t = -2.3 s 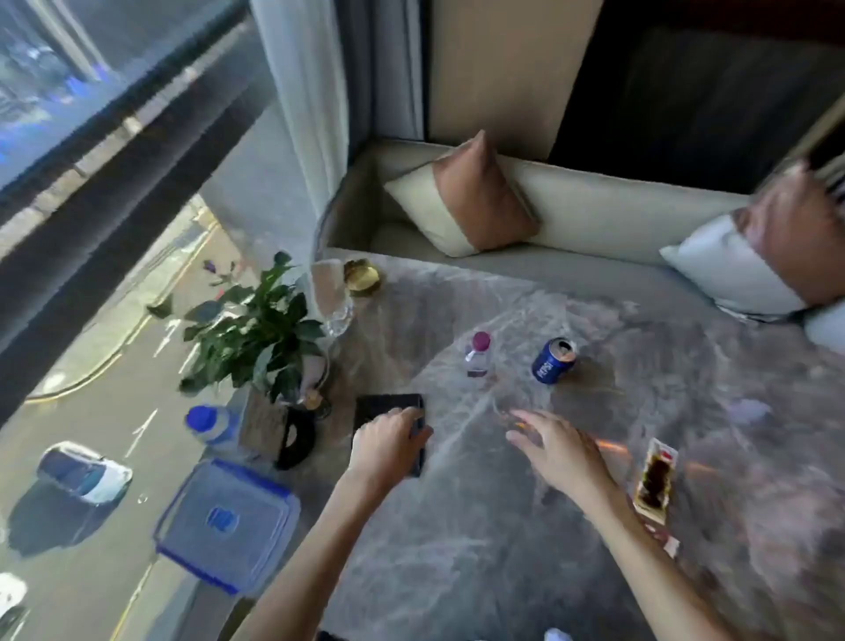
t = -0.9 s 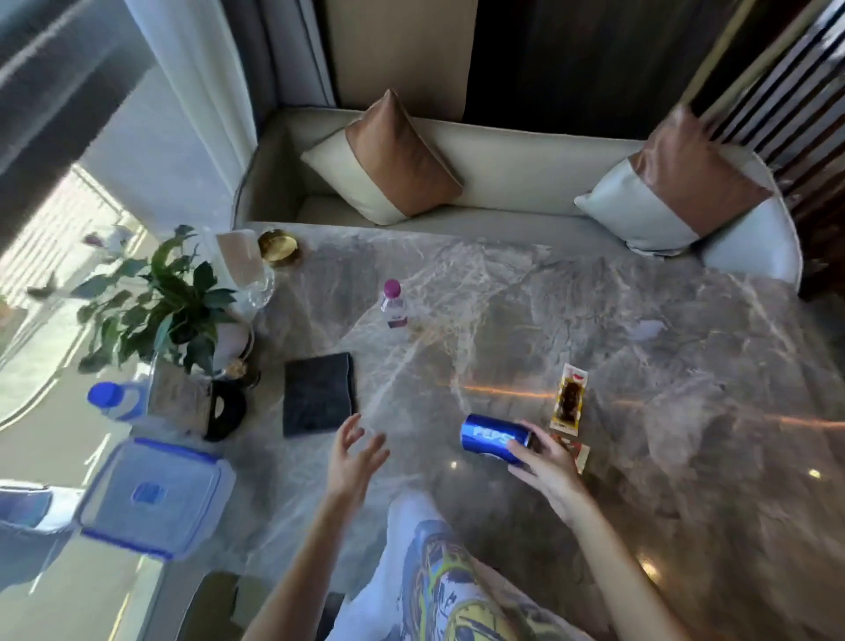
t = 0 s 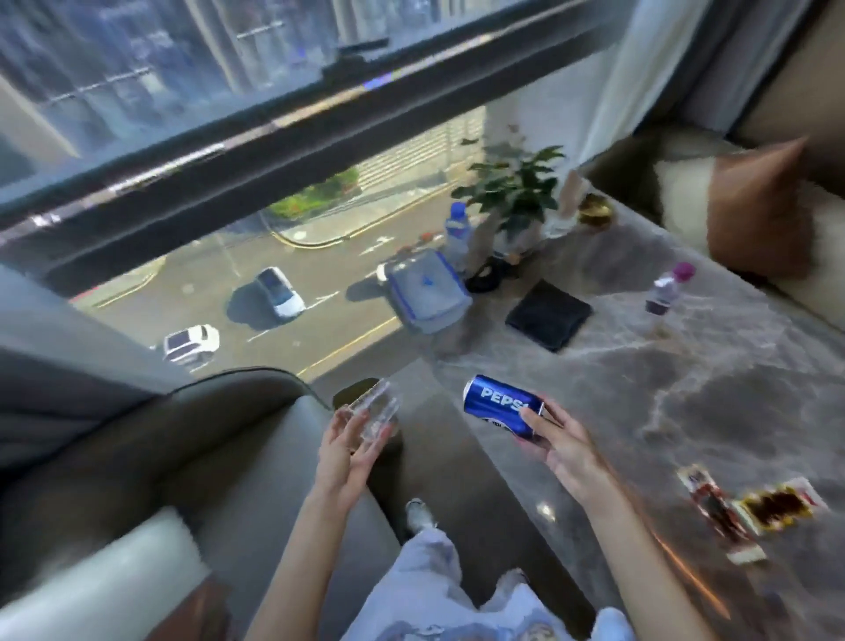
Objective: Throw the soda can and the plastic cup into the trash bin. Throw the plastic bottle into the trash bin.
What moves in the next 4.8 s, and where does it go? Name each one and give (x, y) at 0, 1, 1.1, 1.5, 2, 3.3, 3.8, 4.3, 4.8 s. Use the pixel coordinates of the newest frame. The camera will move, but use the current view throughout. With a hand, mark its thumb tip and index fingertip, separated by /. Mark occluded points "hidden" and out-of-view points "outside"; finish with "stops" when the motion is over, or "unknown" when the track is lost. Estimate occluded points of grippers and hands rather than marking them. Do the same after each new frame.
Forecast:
blue Pepsi can: (503, 404) (299, 326) (313, 337) (361, 392) (357, 414) stops
clear plastic cup: (371, 411) (239, 372) (270, 379) (341, 409) hidden hidden hidden hidden hidden
left hand: (369, 417)/(358, 414) (235, 375)/(229, 379) (264, 381)/(260, 387) (348, 404)/(335, 406) (362, 427)/(350, 406) (526, 351)/(530, 319) (610, 288)/(630, 261) (625, 268)/(649, 244) (670, 263)/(685, 256)
right hand: (522, 417)/(524, 399) (313, 324)/(331, 318) (324, 337)/(340, 332) (364, 398)/(368, 382) (377, 418)/(361, 403) (571, 374)/(602, 343) (641, 347)/(701, 333) (665, 326)/(726, 318) (639, 298)/(684, 307)

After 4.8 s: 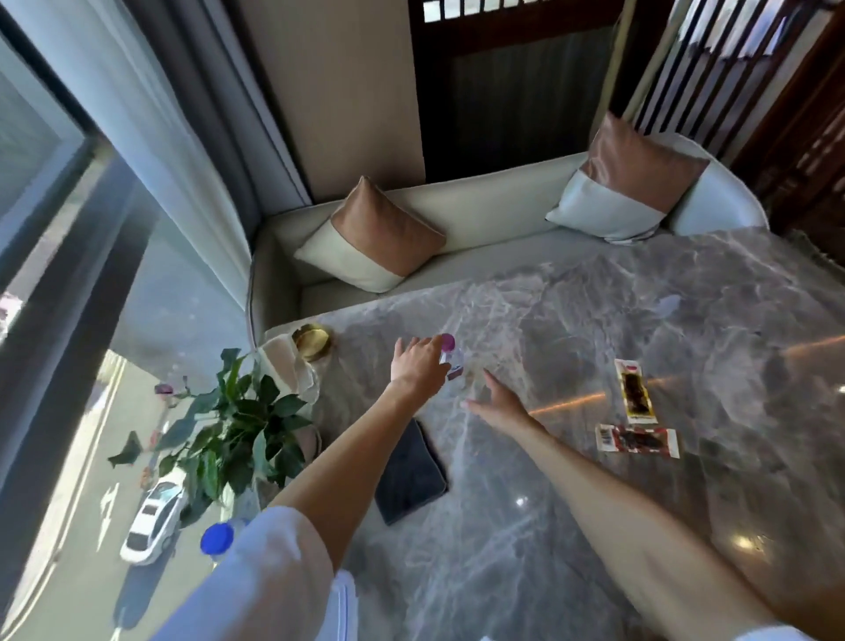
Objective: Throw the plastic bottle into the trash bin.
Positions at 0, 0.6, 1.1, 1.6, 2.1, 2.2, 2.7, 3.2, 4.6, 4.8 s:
clear bottle with purple cap: (453, 361) (452, 351) (379, 442) outside outside outside outside outside outside hidden
left hand: (448, 360)/(444, 340) (450, 334)/(441, 334) (304, 464)/(336, 476) outside outside outside outside outside outside outside
right hand: (462, 401)/(483, 365) (446, 384)/(457, 360) (423, 438)/(404, 402) outside outside outside outside outside outside outside

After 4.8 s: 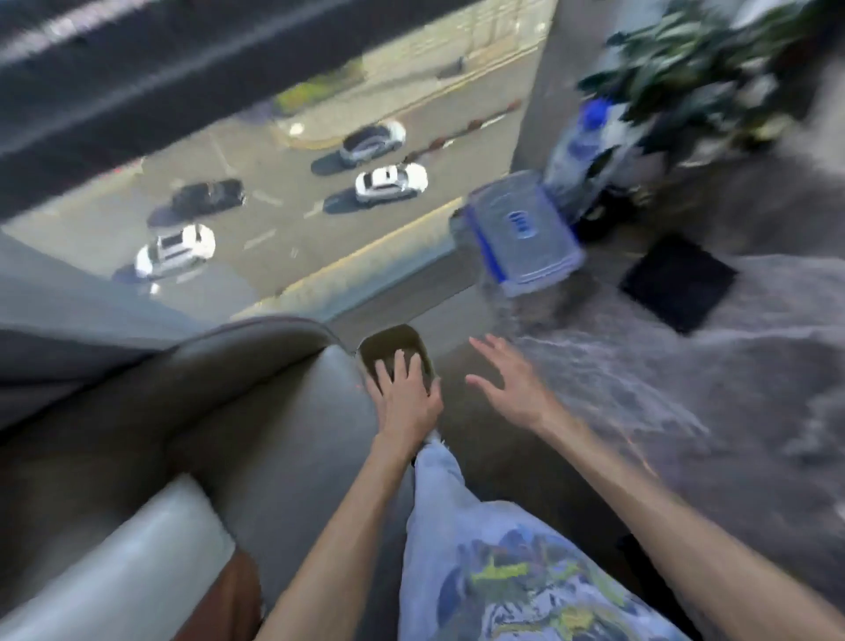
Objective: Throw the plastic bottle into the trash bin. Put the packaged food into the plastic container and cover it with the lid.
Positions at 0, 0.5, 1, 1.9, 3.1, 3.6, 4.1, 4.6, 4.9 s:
clear plastic container with blue clips: (523, 237) (523, 237) (523, 237) (523, 237) (523, 237) (522, 233) (627, 315) (774, 560) (789, 566)
clear lid with blue label: (522, 225) (522, 225) (522, 225) (522, 225) (522, 225) (523, 224) (632, 308) (790, 560) (803, 562)
left hand: (438, 379)/(417, 353) outside outside (721, 253)/(707, 223) (655, 236)/(657, 235) (488, 193)/(485, 181) (578, 275)/(573, 270) (761, 485)/(760, 471) (825, 494)/(832, 456)
right hand: (468, 375)/(474, 336) outside outside outside (684, 247)/(700, 245) (570, 242)/(567, 247) (702, 328)/(710, 326) outside outside

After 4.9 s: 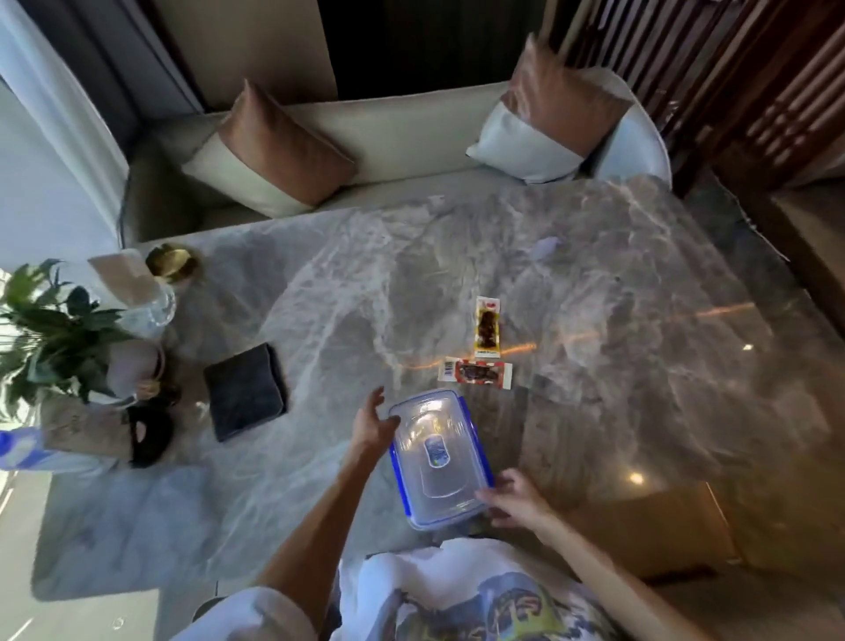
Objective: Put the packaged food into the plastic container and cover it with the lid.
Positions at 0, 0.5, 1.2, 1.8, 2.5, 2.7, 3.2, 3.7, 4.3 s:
clear plastic container with blue clips: (440, 460) (437, 457) (434, 460) (429, 458) (406, 477) (382, 477) (360, 467) stops
clear lid with blue label: (437, 452) (435, 451) (434, 452) (429, 448) (537, 446) (480, 445) (456, 451) (458, 453) (447, 450)
left hand: (396, 419)/(382, 392) (400, 458)/(403, 454) (382, 469)/(393, 473) (388, 397)/(392, 411) (343, 490)/(341, 463) (324, 507)/(323, 482) (306, 496)/(301, 478) (307, 490)/(299, 480) (355, 386)/(354, 375)
right hand: (476, 495)/(494, 480) (471, 445)/(470, 445) (480, 442)/(470, 449) (455, 461)/(467, 442) (564, 466)/(574, 452) (510, 461)/(519, 444) (481, 464)/(492, 448) (490, 476)/(498, 444) (520, 391)/(529, 384)

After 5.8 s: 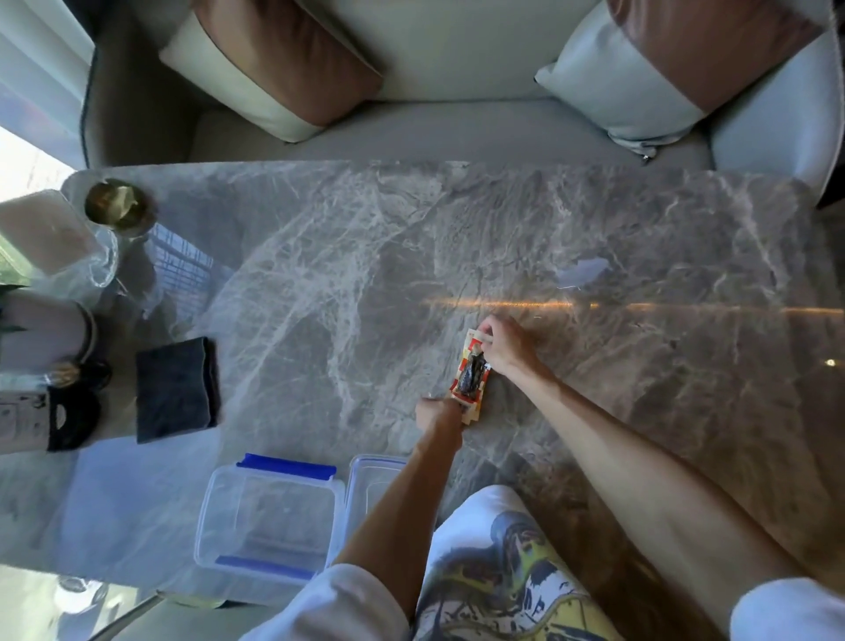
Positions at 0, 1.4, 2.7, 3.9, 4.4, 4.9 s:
clear lid with blue label: (374, 492) (374, 492) (374, 492) (374, 492) (389, 522) (400, 503)
red snack packet: (471, 370) (452, 446) (287, 507) (296, 504) stops
yellow snack packet: (474, 404) (447, 475) hidden hidden hidden hidden
left hand: (459, 407)/(456, 406) (409, 468)/(412, 454) (224, 525)/(218, 545) (241, 532)/(237, 509) (326, 484)/(351, 464) (377, 486)/(390, 453)
right hand: (488, 340)/(485, 338) (493, 457)/(492, 446) (301, 543)/(299, 525) (291, 546)/(298, 525) (391, 580)/(379, 575) (384, 605)/(395, 589)

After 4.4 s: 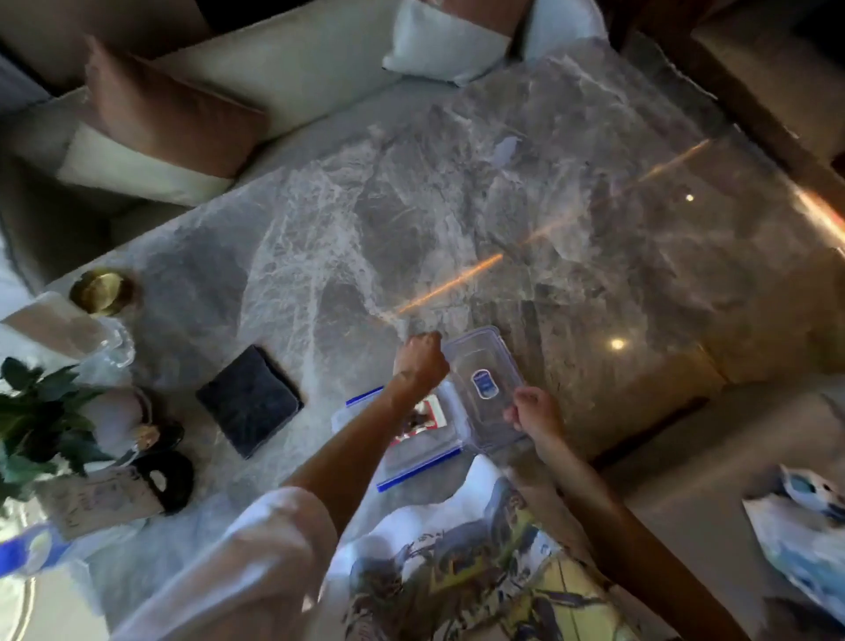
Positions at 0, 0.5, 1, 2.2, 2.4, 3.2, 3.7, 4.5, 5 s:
clear lid with blue label: (485, 385) (484, 379) (399, 350) (408, 427) (397, 409) (396, 412) (394, 410) (387, 415) (387, 418)
left hand: (430, 355)/(436, 340) (462, 353)/(455, 332) (349, 368)/(332, 368) (359, 452)/(343, 441) (348, 436)/(332, 423) (386, 385)/(378, 358) (382, 384)/(378, 354) (385, 469)/(374, 417) (351, 430)/(341, 406)
right hand: (516, 394)/(506, 398) (521, 427)/(520, 419) (449, 344)/(452, 319) (456, 414)/(453, 400) (443, 398)/(442, 384) (441, 400)/(416, 365) (437, 410)/(418, 359) (431, 464)/(417, 393) (436, 424)/(437, 381)

